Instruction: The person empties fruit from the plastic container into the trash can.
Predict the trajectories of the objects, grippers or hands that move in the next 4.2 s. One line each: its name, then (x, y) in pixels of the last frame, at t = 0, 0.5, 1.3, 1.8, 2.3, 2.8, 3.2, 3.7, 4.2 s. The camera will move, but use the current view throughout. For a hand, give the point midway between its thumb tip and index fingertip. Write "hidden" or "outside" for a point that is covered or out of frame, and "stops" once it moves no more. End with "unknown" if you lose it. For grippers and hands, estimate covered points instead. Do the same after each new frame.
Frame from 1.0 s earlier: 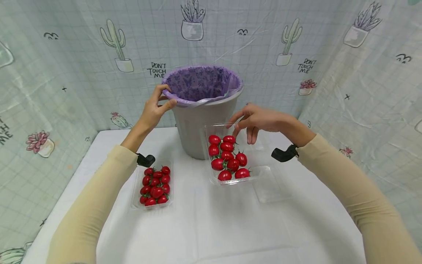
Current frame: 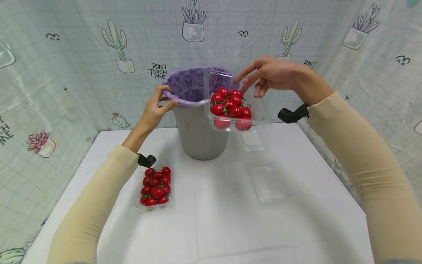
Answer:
clear plastic container: (232, 102) (220, 86) (216, 71) (218, 67) (219, 63) (221, 62) stops
bunch of red cherry tomatoes: (230, 108) (222, 87) (217, 76) (218, 71) (219, 69) stops
right hand: (238, 83) (240, 70) (239, 64) (241, 62) (244, 60) (246, 58) stops

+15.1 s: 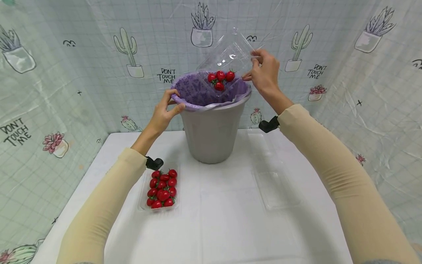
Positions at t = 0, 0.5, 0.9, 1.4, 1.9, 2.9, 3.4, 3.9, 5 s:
bunch of red cherry tomatoes: (220, 79) (220, 80) (220, 80) (218, 87) (220, 86) (221, 86) (221, 86) (222, 85) hidden

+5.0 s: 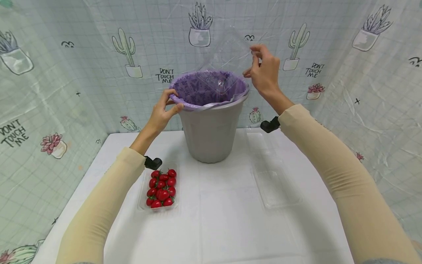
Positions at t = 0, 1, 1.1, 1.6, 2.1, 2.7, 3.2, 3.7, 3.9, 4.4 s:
clear plastic container: (228, 60) (235, 59) (236, 60) (239, 74) (240, 98) (232, 141) (222, 171) (217, 191) (217, 196) (218, 196)
right hand: (249, 51) (265, 55) (264, 57) (265, 70) (266, 88) (250, 125) (236, 150) (226, 167) (224, 171) (225, 172)

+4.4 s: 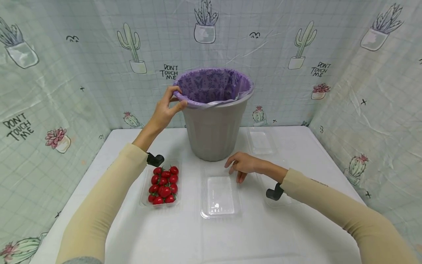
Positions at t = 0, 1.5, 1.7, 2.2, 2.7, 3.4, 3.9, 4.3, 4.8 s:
clear plastic container of cherry tomatoes: (164, 185) (164, 185) (164, 185) (164, 185) (164, 185) (167, 182) (170, 180) (176, 178) (191, 179)
right hand: (227, 170) (214, 155) (199, 159) (178, 157) (177, 160) (180, 162) (181, 160) (188, 156) (200, 154)

